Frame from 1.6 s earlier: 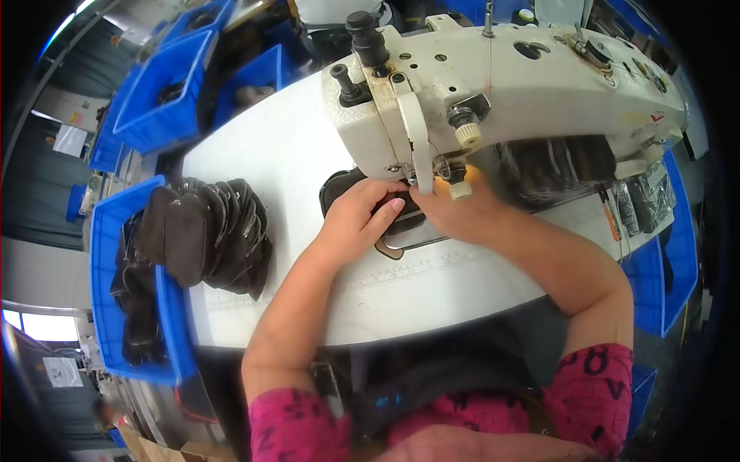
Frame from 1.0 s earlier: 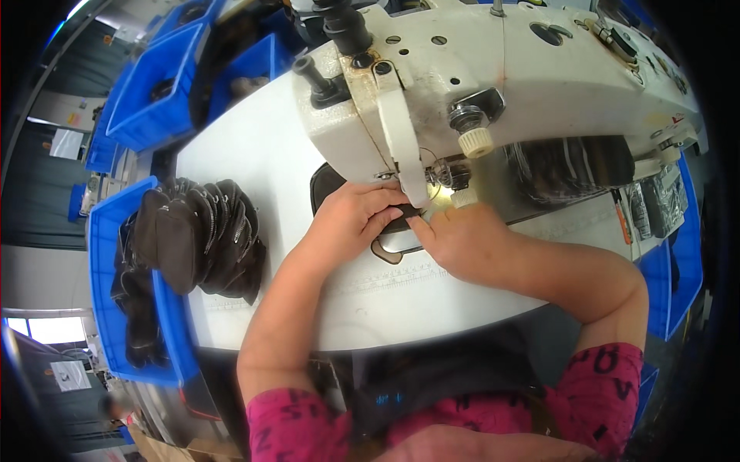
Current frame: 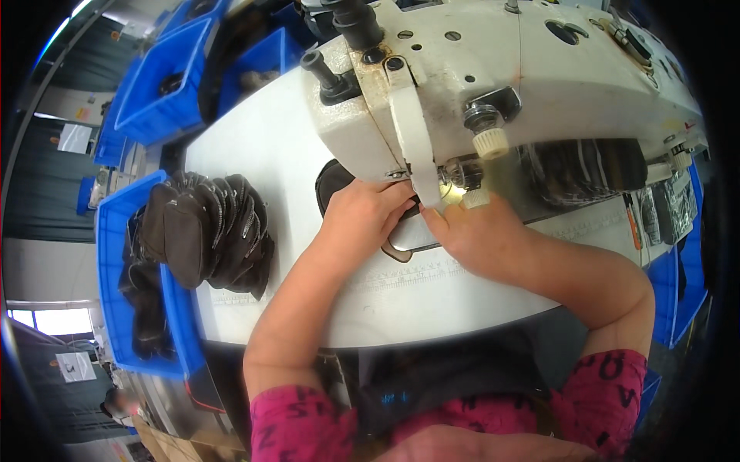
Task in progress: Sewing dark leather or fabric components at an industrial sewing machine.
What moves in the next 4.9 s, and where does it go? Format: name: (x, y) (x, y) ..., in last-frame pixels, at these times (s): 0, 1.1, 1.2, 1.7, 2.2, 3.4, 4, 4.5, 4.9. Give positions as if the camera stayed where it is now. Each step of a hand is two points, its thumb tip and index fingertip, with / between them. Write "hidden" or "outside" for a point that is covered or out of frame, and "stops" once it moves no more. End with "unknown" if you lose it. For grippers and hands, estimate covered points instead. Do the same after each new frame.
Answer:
dark fabric zippered pouch: (356, 194) (347, 194) (347, 193) (350, 202) (351, 200) (353, 199) (355, 195) (359, 204) (365, 211)
left hand: (407, 203)/(416, 187) (414, 192)/(404, 185) (415, 194)/(404, 186) (400, 217)/(398, 189) (392, 212)/(403, 194) (397, 212)/(413, 199) (406, 217)/(422, 199) (409, 200)/(409, 188) (414, 195)/(404, 187)
right hand: (453, 232)/(431, 204) (450, 230)/(428, 206) (451, 229)/(428, 206) (444, 227)/(414, 203) (444, 227)/(418, 203) (445, 231)/(426, 210) (455, 212)/(440, 199) (462, 216)/(442, 197) (462, 218)/(441, 201)

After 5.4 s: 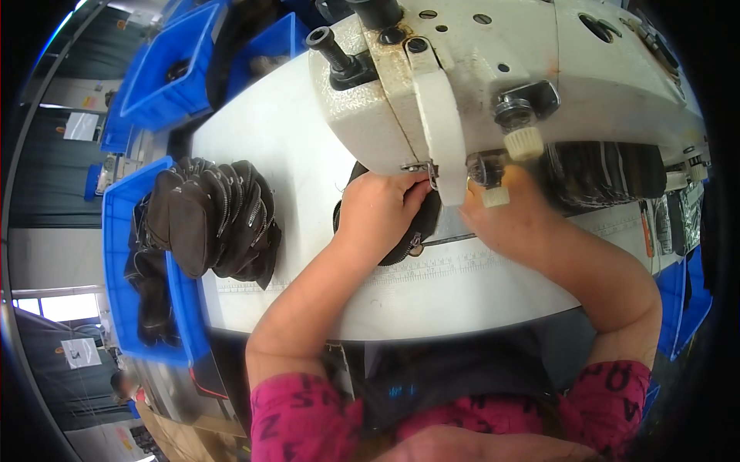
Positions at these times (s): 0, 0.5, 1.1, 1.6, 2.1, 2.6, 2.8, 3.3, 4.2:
left hand: (426, 187)/(417, 179) (423, 191)/(416, 176) (393, 229)/(420, 186) (401, 220)/(422, 189) (416, 248)/(432, 203) (425, 245)/(432, 205) (429, 246)/(435, 201) (425, 245)/(434, 191) (414, 249)/(435, 216)
right hand: (475, 207)/(451, 185) (481, 212)/(456, 185) (462, 230)/(448, 214) (438, 248)/(431, 234) (450, 260)/(451, 247) (453, 262)/(458, 251) (457, 263)/(461, 252) (459, 255)/(462, 245) (452, 273)/(452, 248)

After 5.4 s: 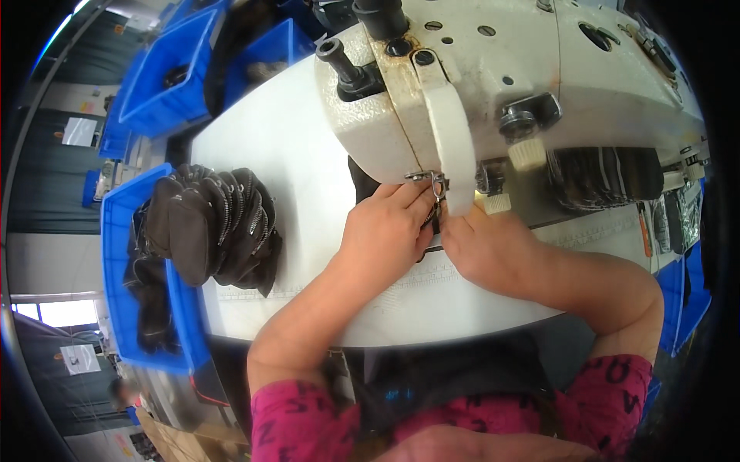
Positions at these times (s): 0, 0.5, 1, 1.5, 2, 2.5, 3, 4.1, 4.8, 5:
dark fabric zippered pouch: (388, 201) (389, 200) (389, 204) (390, 205) (385, 203) (380, 202) (378, 200) (367, 195) stops
left hand: (425, 222)/(434, 189) (399, 205)/(409, 201) (414, 219)/(421, 203) (421, 221)/(434, 202) (420, 229)/(439, 206) (417, 221)/(432, 199) (417, 214)/(432, 200) (420, 217)/(433, 195) (427, 217)/(436, 194) (427, 211)/(432, 191)
right hand: (464, 250)/(460, 232) (465, 248)/(455, 227) (462, 251)/(449, 229) (461, 260)/(460, 248) (460, 260)/(459, 251) (456, 254)/(452, 236) (455, 253)/(449, 234) (458, 249)/(446, 225) (462, 245)/(451, 223) (464, 246)/(453, 222)

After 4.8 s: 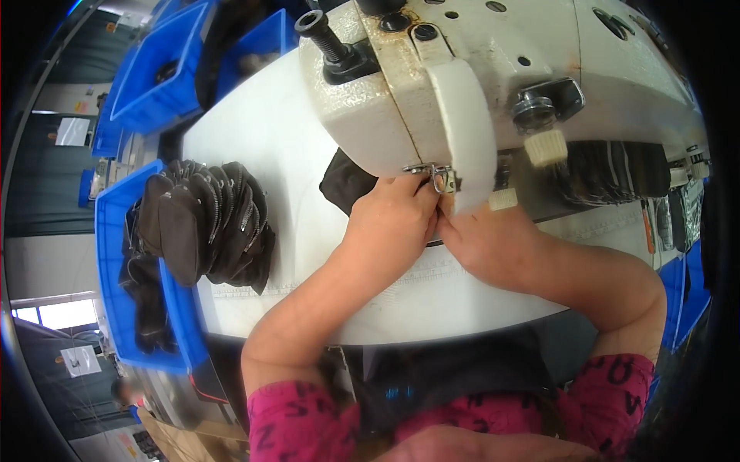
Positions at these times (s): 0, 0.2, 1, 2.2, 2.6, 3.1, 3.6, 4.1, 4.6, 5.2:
dark fabric zippered pouch: (363, 187) (363, 186) (368, 194) (366, 197) (360, 195) (356, 194) (358, 198) (367, 203) (372, 206) (373, 206)
left hand: (426, 210)/(435, 186) (426, 204)/(431, 184) (397, 202)/(417, 187) (416, 193)/(420, 178) (412, 202)/(425, 189) (410, 209)/(427, 192) (409, 205)/(428, 186) (411, 220)/(431, 196) (420, 216)/(436, 196) (416, 214)/(430, 200)
right hand: (462, 240)/(451, 216) (464, 240)/(453, 215) (442, 252)/(428, 233) (435, 253)/(427, 232) (435, 255)/(423, 231) (443, 253)/(431, 232) (446, 250)/(435, 229) (456, 252)/(447, 234) (459, 262)/(453, 246) (459, 254)/(454, 244)

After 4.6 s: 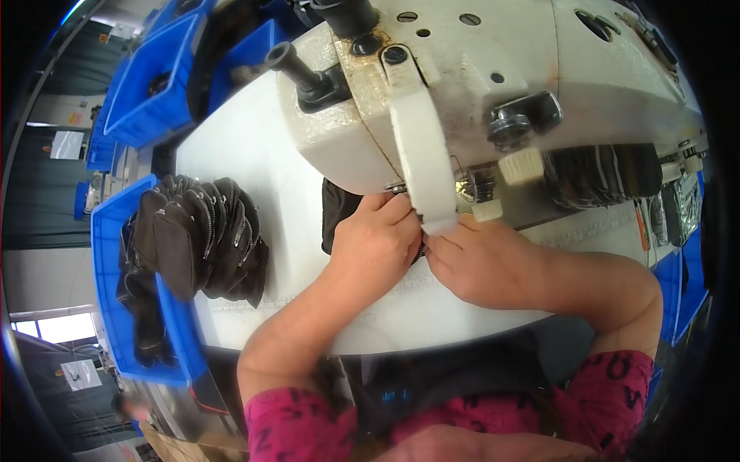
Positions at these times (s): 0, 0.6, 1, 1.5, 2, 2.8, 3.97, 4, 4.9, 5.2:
left hand: (411, 225)/(426, 206) (407, 224)/(420, 209) (411, 229)/(426, 208) (405, 243)/(421, 219) (416, 242)/(433, 221) (419, 239)/(430, 209) (364, 184)/(360, 181) (358, 183)/(352, 181) (386, 215)/(412, 205) (387, 203)/(404, 193)
right hand: (451, 269)/(445, 254) (451, 262)/(445, 251) (454, 267)/(451, 256) (454, 269)/(455, 259) (456, 272)/(456, 260) (460, 267)/(459, 256) (450, 244)/(442, 223) (450, 242)/(443, 223) (450, 242)/(444, 232) (447, 242)/(446, 237)

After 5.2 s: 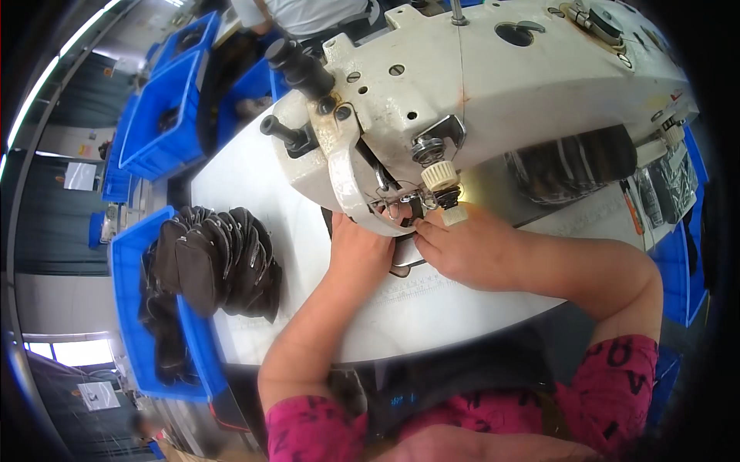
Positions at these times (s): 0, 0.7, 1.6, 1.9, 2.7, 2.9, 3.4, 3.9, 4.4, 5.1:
left hand: (384, 221)/(397, 210) (406, 248)/(410, 220) (405, 239)/(414, 224) (402, 236)/(413, 224) (404, 234)/(413, 215) (407, 230)/(412, 210) (403, 230)/(412, 214) (408, 233)/(415, 212) (407, 234)/(409, 220) (407, 232)/(416, 212)
right hand: (441, 252)/(440, 247) (441, 256)/(440, 251) (440, 264)/(436, 252) (442, 265)/(438, 254) (444, 257)/(434, 241) (443, 255)/(435, 241) (444, 258)/(441, 250) (445, 256)/(439, 244) (445, 253)/(430, 232) (444, 259)/(430, 238)

